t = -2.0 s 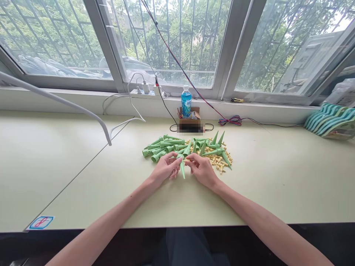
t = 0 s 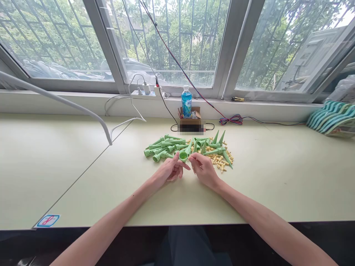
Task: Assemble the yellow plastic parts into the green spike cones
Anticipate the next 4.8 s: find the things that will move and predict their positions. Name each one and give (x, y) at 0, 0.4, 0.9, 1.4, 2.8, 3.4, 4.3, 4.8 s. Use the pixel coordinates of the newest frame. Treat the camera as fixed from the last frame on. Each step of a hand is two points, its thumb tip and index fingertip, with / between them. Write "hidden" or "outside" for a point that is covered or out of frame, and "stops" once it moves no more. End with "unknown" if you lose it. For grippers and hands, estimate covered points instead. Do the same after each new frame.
green spike cone: (184, 157) (185, 159) (187, 161) (186, 159) (185, 159) (183, 165) (185, 164) (184, 158)
left hand: (180, 152)/(190, 171) (182, 156)/(191, 171) (187, 162)/(188, 171) (190, 168)/(192, 165) (188, 161)/(185, 155) (187, 160)/(187, 158) (188, 165)/(186, 152) (181, 153)/(186, 174)

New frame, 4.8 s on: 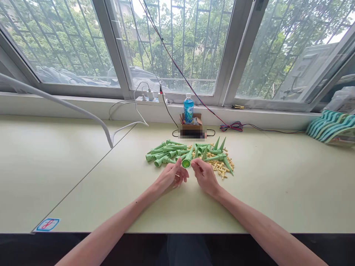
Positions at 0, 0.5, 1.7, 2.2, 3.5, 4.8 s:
green spike cone: (186, 163) (186, 166) (187, 163) (189, 169) (189, 168) (188, 172)
left hand: (182, 158)/(188, 179) (184, 162)/(191, 180) (188, 166)/(187, 156) (188, 164)/(185, 178) (186, 171)/(192, 163) (187, 165)/(186, 184)

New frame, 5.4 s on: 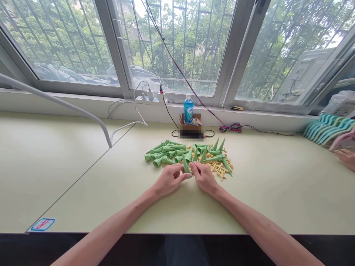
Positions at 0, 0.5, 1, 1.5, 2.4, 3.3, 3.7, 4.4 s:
left hand: (190, 173)/(181, 180) (190, 172)/(188, 172) (186, 162)/(185, 163) (188, 171)/(186, 164) (187, 173)/(189, 164) (183, 165)/(186, 168) (182, 163)/(184, 166) (183, 163)/(182, 167)

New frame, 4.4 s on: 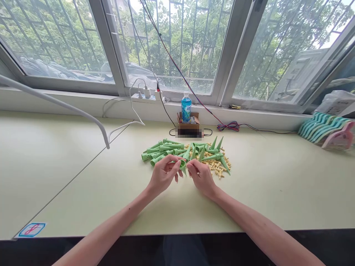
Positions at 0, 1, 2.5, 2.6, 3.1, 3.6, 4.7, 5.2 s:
left hand: (181, 162)/(179, 166) (183, 166)/(184, 163) (178, 175)/(186, 170) (178, 175)/(186, 168) (187, 166)/(186, 161) (188, 167)/(186, 166) (188, 165)/(185, 160) (187, 163)/(186, 171)

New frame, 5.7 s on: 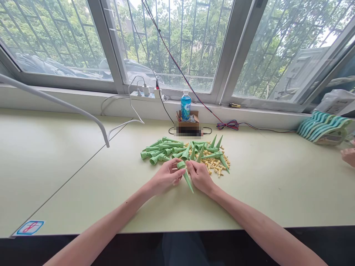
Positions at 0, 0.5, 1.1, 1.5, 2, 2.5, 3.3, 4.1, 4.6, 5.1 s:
green spike cone: (185, 174) (185, 172) (179, 172) (177, 173) (177, 173) (181, 164) stops
left hand: (189, 169)/(185, 165) (188, 169)/(185, 164) (185, 161)/(183, 161) (185, 165)/(185, 165) (186, 166)/(185, 166) (185, 167)/(185, 163) (181, 164)/(178, 169) (181, 159)/(180, 163) (176, 156)/(177, 163) (182, 162)/(178, 166)
right hand: (187, 162)/(192, 173) (187, 160)/(191, 173) (184, 163)/(187, 174) (183, 164)/(185, 177) (183, 165)/(188, 176) (188, 158)/(192, 172) stops

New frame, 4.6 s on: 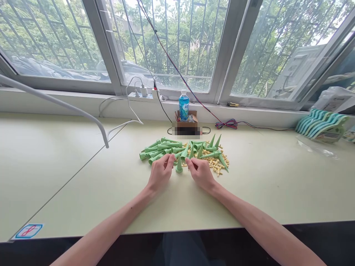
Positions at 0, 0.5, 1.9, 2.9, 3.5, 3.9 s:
green spike cone: (179, 165) (178, 166) (179, 175) stops
small yellow plastic valve: (185, 166) (183, 165) (185, 178) stops
left hand: (175, 156)/(176, 164) (181, 162)/(177, 166) (177, 160)/(170, 174) stops
right hand: (187, 160)/(193, 172) (188, 158)/(192, 170) (206, 148)/(205, 160) (204, 161)/(208, 164) (206, 161)/(208, 165) (205, 157)/(209, 163)

